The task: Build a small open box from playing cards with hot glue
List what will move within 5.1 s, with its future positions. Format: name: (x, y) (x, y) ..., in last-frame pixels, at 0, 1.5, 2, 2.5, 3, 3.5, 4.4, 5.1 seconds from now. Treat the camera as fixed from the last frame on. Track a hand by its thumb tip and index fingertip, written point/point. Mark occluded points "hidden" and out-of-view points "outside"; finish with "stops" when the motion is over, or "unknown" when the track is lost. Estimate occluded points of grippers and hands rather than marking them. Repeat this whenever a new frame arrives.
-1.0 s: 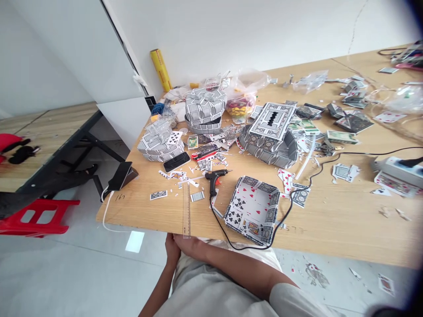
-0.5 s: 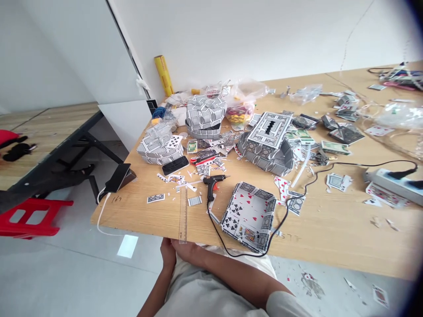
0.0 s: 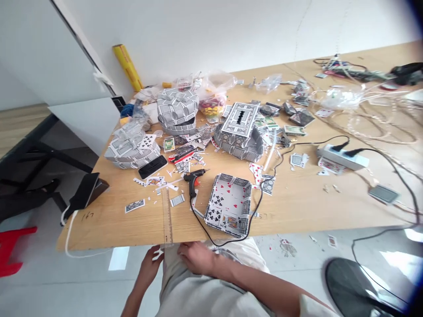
right hand: (183, 257)/(178, 257) (249, 190)/(249, 184) (247, 191)/(249, 185) (246, 191)/(251, 180) (241, 190)/(239, 179) (234, 182)/(237, 176) (245, 172)/(234, 176) (251, 183)/(249, 179)

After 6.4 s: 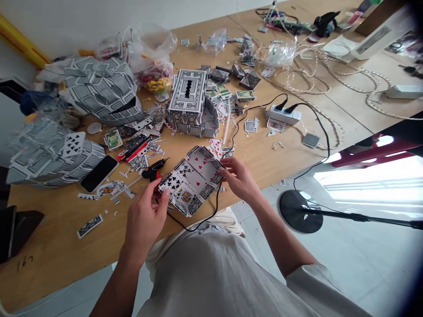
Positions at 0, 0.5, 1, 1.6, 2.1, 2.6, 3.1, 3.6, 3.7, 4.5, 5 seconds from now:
left hand: (169, 190)/(162, 180) (160, 160)/(170, 144) (192, 156)/(209, 154) (172, 158)/(173, 150) (178, 166)/(180, 154) (192, 179)/(197, 171) (194, 179)/(198, 169) (192, 179)/(197, 172) (192, 178)/(196, 174) (193, 177)/(196, 173) (193, 178)/(194, 169)
right hand: (219, 168)/(219, 164) (206, 209)/(206, 199) (198, 223)/(197, 217) (203, 155)/(202, 151) (196, 159)/(192, 154) (196, 159)/(187, 156) (196, 154)/(189, 157) (191, 154)/(189, 157) (191, 154)/(189, 157) (192, 157)/(189, 157) (193, 164)/(189, 158)

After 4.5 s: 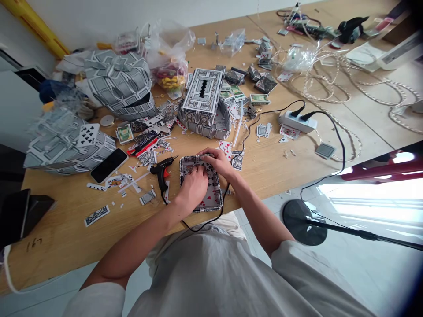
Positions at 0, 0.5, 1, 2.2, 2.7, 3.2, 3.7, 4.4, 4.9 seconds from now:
left hand: (200, 177)/(203, 173) (200, 178)/(202, 170) (202, 180)/(204, 176) (102, 181)/(99, 173) (104, 177)/(104, 168) (199, 184)/(201, 174) (199, 180)/(201, 174) (202, 177)/(205, 175) (203, 178)/(208, 170)

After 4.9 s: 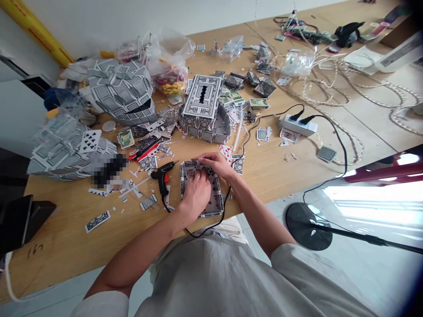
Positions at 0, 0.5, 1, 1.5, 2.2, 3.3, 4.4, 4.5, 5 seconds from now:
left hand: (203, 183)/(209, 174) (203, 181)/(207, 178) (186, 156)/(189, 151) (189, 163)/(191, 158) (202, 185)/(207, 176) (200, 183)/(204, 179) (188, 169)/(194, 162) (197, 178)/(202, 174) (199, 186)/(201, 187)

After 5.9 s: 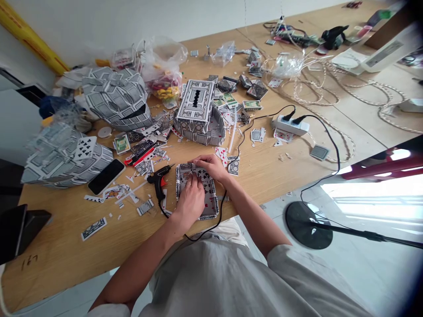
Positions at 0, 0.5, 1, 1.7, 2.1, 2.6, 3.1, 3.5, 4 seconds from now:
black and orange hot glue gun: (158, 179) (158, 179) (158, 178) (140, 178) (160, 185) (183, 171) stops
left hand: (197, 192)/(200, 178) (196, 188)/(201, 182) (154, 183)/(151, 194) (152, 187)/(149, 185) (172, 188)/(169, 193) (189, 176)/(181, 174) stops

